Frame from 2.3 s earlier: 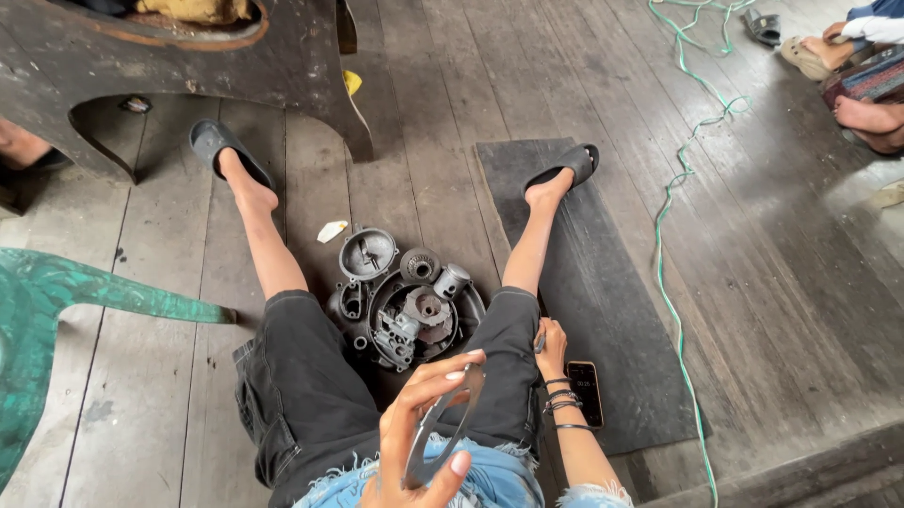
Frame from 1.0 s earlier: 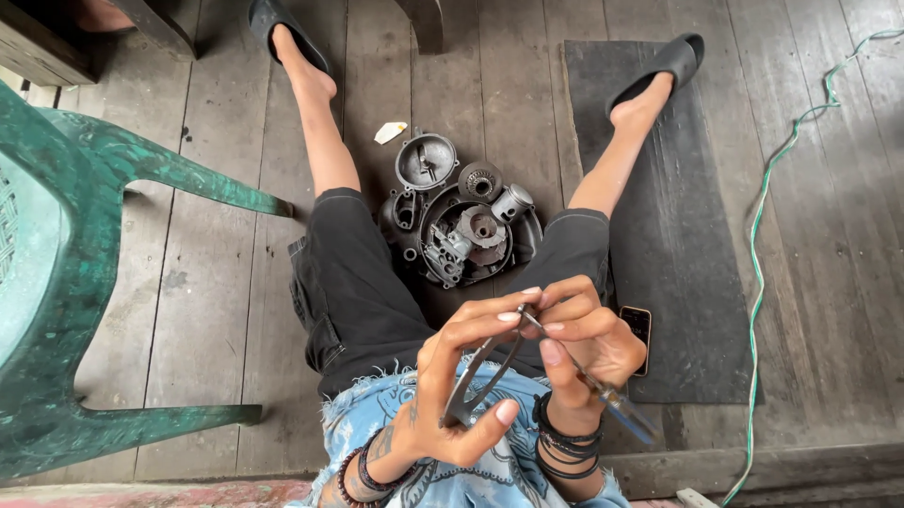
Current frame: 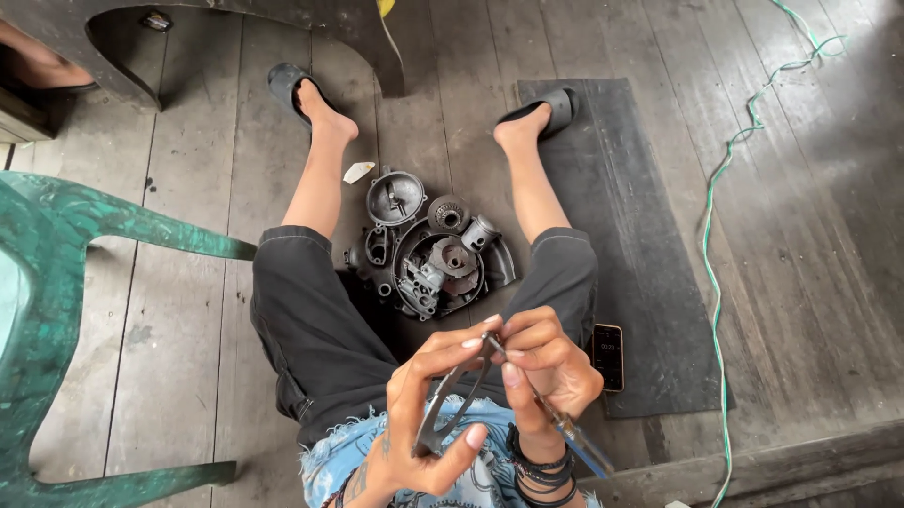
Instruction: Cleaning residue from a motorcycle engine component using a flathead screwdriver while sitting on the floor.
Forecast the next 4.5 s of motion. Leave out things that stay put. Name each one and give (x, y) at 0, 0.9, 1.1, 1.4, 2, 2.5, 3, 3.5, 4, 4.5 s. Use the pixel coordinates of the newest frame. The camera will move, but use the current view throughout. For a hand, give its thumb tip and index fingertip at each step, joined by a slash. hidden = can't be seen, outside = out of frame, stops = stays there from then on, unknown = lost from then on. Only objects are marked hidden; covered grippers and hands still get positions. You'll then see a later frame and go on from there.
blue-handled flathead screwdriver: (557, 415) (558, 410) (556, 408) (560, 410) (555, 411) (551, 417) (560, 412) (555, 415) (555, 403) (556, 392)
left hand: (479, 431)/(481, 344) (478, 431)/(476, 345) (472, 431)/(471, 342) (474, 432)/(473, 342) (475, 431)/(469, 343) (466, 428)/(466, 340) (476, 429)/(473, 340) (467, 429)/(467, 340) (468, 415)/(460, 334) (480, 419)/(467, 333)
right hand: (502, 367)/(511, 365) (504, 366)/(512, 367) (501, 369)/(509, 371) (506, 366)/(514, 368) (503, 369)/(512, 371) (492, 377)/(503, 383) (505, 362)/(514, 366) (497, 373)/(508, 378) (494, 366)/(502, 364) (500, 350)/(512, 349)

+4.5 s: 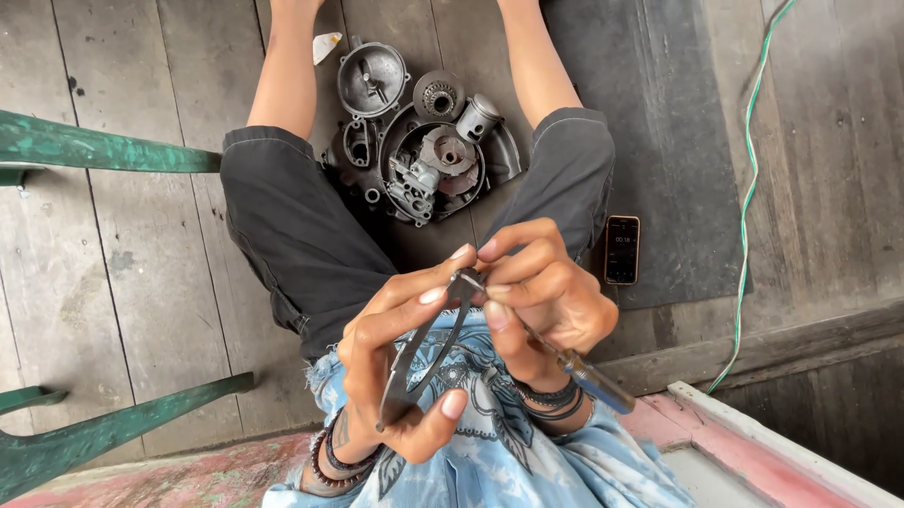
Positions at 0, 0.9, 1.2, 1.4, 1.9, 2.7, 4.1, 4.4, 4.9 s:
flat metal ring plate: (427, 349) (428, 365) (425, 366) (419, 365) (421, 365) (416, 365) (419, 374) stops
blue-handled flathead screwdriver: (557, 354) (564, 363) (557, 363) (550, 381) (553, 369) (553, 381) (547, 371) (552, 378) (548, 390)
left hand: (466, 389)/(441, 296) (467, 409)/(454, 308) (459, 409)/(448, 306) (450, 405)/(443, 303) (451, 405)/(445, 299) (442, 405)/(438, 294) (453, 411)/(444, 312) (441, 407)/(435, 305) (449, 408)/(439, 312)
right hand: (489, 306)/(502, 306) (504, 311)/(513, 307) (497, 314)/(507, 314) (487, 327)/(500, 334) (488, 316)/(499, 323) (481, 330)/(491, 339) (470, 329)/(482, 335) (491, 329)/(503, 318) (481, 340)/(492, 340)

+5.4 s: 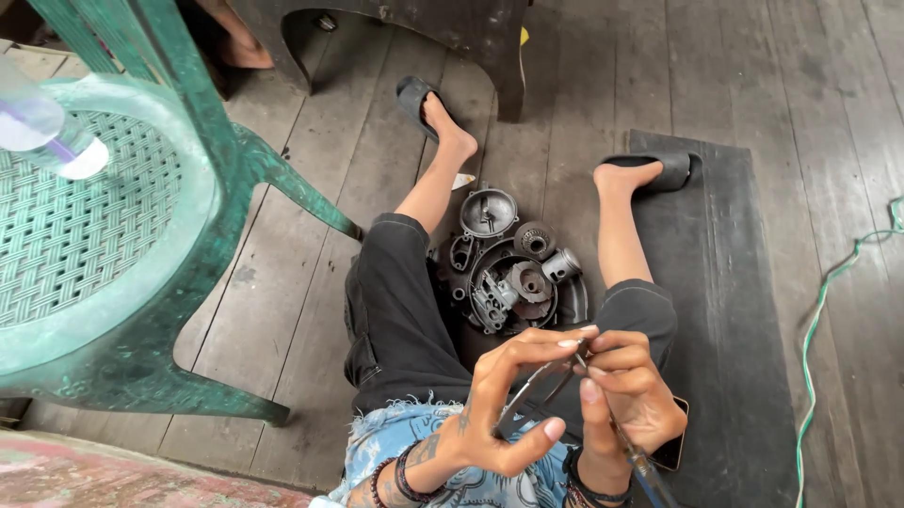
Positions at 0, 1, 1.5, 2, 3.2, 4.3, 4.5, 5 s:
flat metal ring plate: (541, 388) (552, 378) (554, 374) stops
blue-handled flathead screwdriver: (626, 442) (638, 431) (643, 422) (647, 425) (639, 421) (635, 428) (643, 419) (644, 432)
left hand: (556, 425)/(571, 351) (567, 417)/(585, 346) (566, 413)/(582, 344) (570, 413)/(586, 343) (561, 414)/(574, 337) (558, 412)/(571, 337) (562, 412)/(575, 335) (569, 410)/(583, 336)
right hand: (584, 388)/(593, 386) (588, 381)/(593, 383) (590, 371)/(604, 374) (595, 375)/(603, 375) (586, 372)/(594, 373) (582, 377)/(594, 380) (591, 369)/(602, 370) (589, 380)/(599, 382)

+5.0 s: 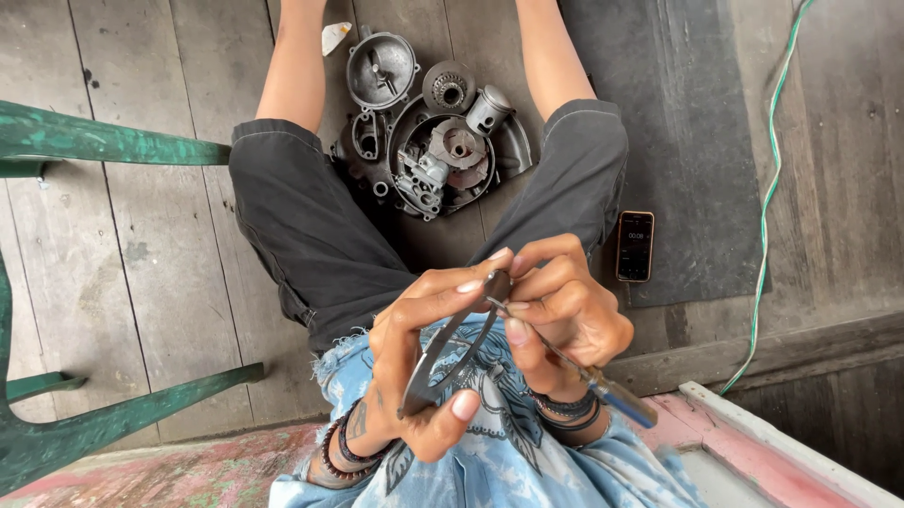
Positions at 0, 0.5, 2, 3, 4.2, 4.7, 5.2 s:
blue-handled flathead screwdriver: (582, 371) (577, 368) (573, 364) (578, 350) (581, 354) (572, 364) (583, 358)
left hand: (478, 391)/(477, 288) (475, 391)/(474, 287) (484, 391)/(481, 292) (490, 376)/(484, 288) (491, 383)/(481, 291) stops
right hand: (509, 322)/(521, 323) (510, 310)/(524, 314) (509, 311)/(516, 314) (512, 303)/(520, 302) (513, 302)/(522, 305) (502, 318)/(513, 318) (513, 307)/(519, 306)

